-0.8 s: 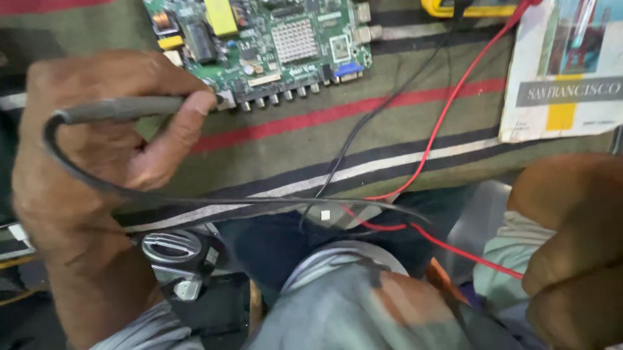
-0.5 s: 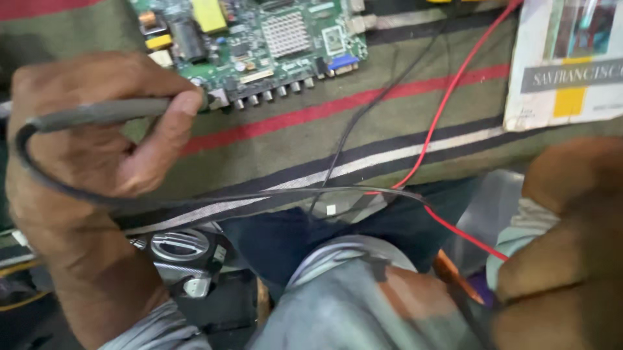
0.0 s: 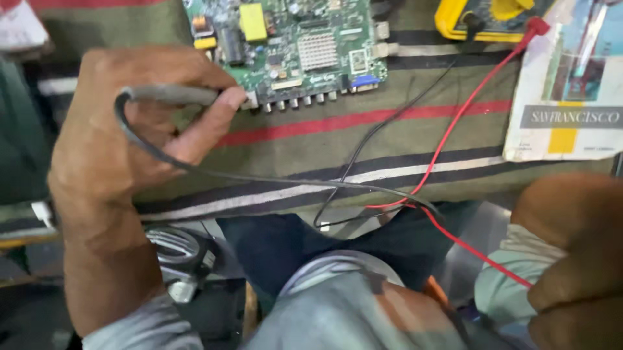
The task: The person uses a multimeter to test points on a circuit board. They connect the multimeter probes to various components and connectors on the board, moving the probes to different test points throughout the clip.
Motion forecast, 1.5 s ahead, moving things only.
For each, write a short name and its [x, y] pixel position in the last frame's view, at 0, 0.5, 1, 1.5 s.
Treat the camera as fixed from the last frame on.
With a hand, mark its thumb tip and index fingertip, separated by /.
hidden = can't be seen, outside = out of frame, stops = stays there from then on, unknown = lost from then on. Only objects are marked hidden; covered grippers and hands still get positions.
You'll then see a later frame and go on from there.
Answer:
red multimeter probe lead: [487, 261] [501, 262] [482, 258] [480, 255]
right hand: outside/[474, 337] outside/[470, 318] outside/[481, 330] outside/[490, 287]

